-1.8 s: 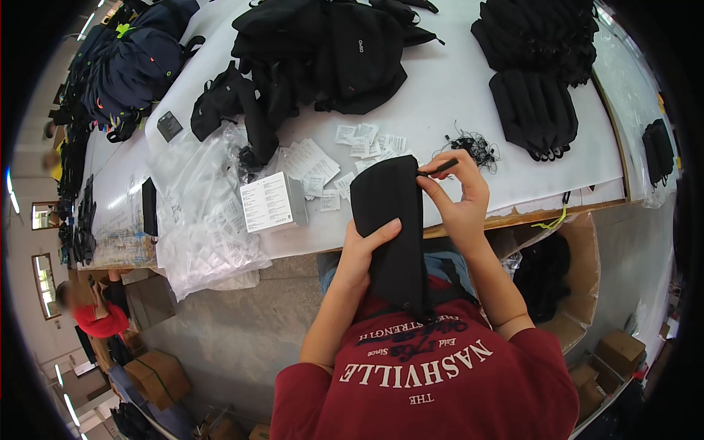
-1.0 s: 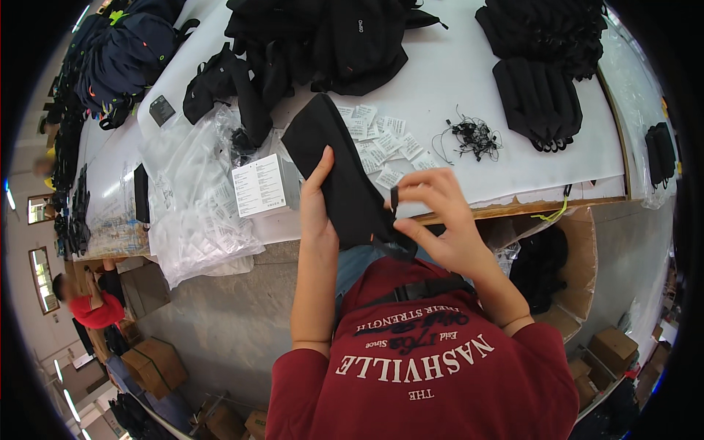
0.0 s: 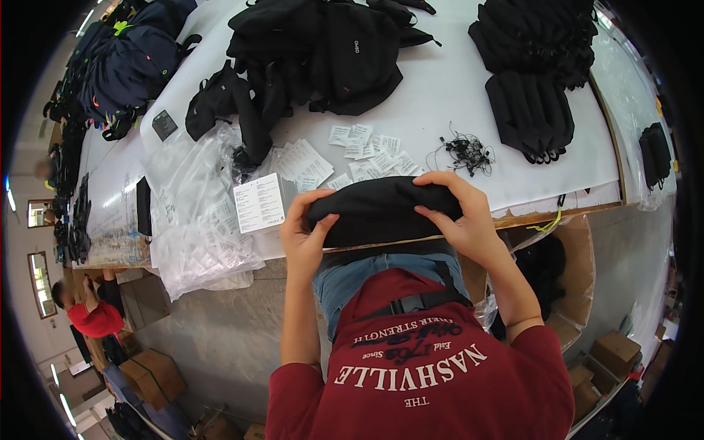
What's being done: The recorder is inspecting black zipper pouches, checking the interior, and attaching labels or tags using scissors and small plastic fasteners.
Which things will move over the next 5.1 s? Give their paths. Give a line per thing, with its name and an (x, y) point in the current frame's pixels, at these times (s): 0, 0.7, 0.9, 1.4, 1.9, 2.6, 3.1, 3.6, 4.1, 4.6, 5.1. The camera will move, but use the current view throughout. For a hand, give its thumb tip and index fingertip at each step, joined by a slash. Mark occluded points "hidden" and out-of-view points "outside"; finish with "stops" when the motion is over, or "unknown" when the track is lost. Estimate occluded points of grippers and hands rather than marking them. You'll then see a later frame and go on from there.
black zipper pouch: (382, 211) (408, 196) (517, 108) (570, 115) (574, 115) stops
black and white hang tag: (260, 203) (260, 203) (260, 203) (260, 203) (253, 202) (261, 204) (286, 207) (311, 215) (359, 222) (365, 219) (368, 222)
black string tag fastener: hidden hidden hidden hidden hidden hidden (462, 135) (494, 121) (412, 187) (395, 196) (399, 200)
left hand: (337, 215)/(327, 194) (333, 222)/(325, 194) (267, 211)/(249, 190) (253, 208)/(227, 200) (242, 201)/(220, 201) (247, 205)/(235, 192) (298, 214)/(276, 193) (308, 206)/(312, 197) (367, 216)/(359, 211) (372, 214)/(362, 214) (376, 214)/(365, 216)
right hand: (421, 212)/(421, 182) (450, 210)/(439, 184) (541, 155)/(546, 133) (573, 134)/(578, 126) (573, 136)/(581, 120) (440, 174)/(439, 168) (464, 128)/(468, 133) (507, 95)/(504, 96) (418, 193)/(418, 189) (395, 202)/(397, 195) (391, 202)/(396, 199)

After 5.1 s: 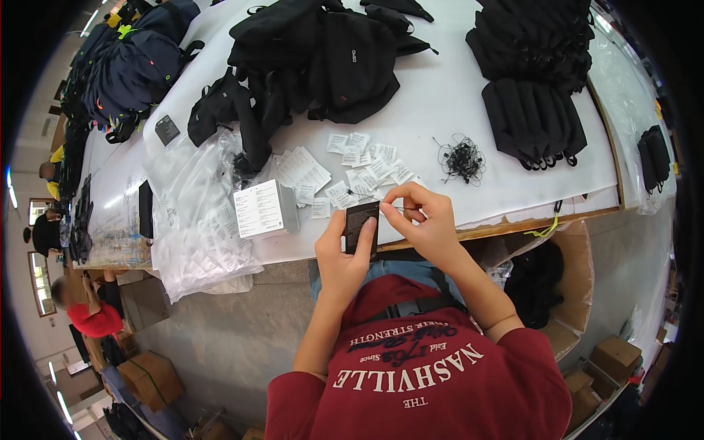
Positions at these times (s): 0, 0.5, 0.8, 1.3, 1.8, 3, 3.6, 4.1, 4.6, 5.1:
black zipper pouch: (353, 64) (353, 64) (353, 64) (353, 64) (353, 64) (385, 162) (382, 169) stops
black and white hang tag: (362, 228) (370, 229) (372, 233) (378, 261) (382, 249) (389, 219) (398, 220) (406, 221) (403, 230) hidden
black string tag fastener: (394, 207) (387, 209) (391, 219) (376, 229) (380, 215) hidden hidden (384, 209) (392, 219) hidden
left hand: (371, 221)/(360, 222) (373, 228)/(372, 215) (380, 233)/(376, 221) (370, 230)/(375, 232) (371, 209)/(373, 210) (373, 205)/(383, 195) (373, 218)/(374, 213) (357, 211)/(358, 208) (384, 225)/(381, 226) (389, 226)/(386, 228)
right hand: (386, 209)/(390, 206) (388, 215)/(390, 204) (390, 224)/(395, 212) (382, 237)/(384, 231) (387, 219)/(387, 219) (394, 214)/(396, 213) (385, 225)/(387, 221) (408, 207)/(412, 201) (397, 211)/(400, 215) (394, 217)/(400, 221)

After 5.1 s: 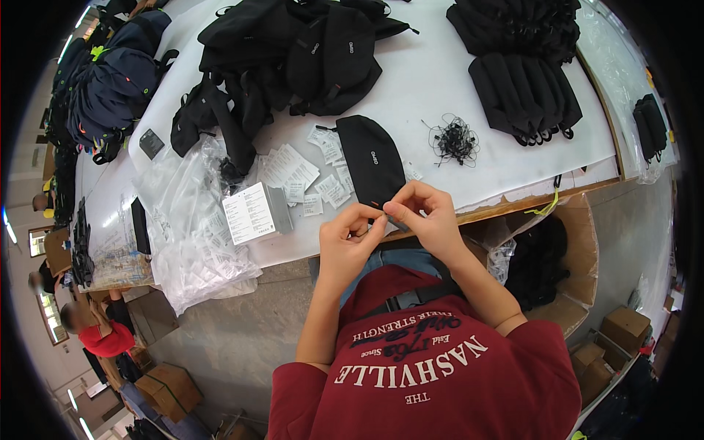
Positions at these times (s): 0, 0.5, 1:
black zipper pouch: (370, 161) (380, 171) (388, 172)
left hand: (383, 218)/(381, 221) (425, 252)/(421, 248) (386, 204)/(389, 183)
right hand: (387, 208)/(394, 212) (378, 200)/(385, 177) (418, 191)/(419, 184)

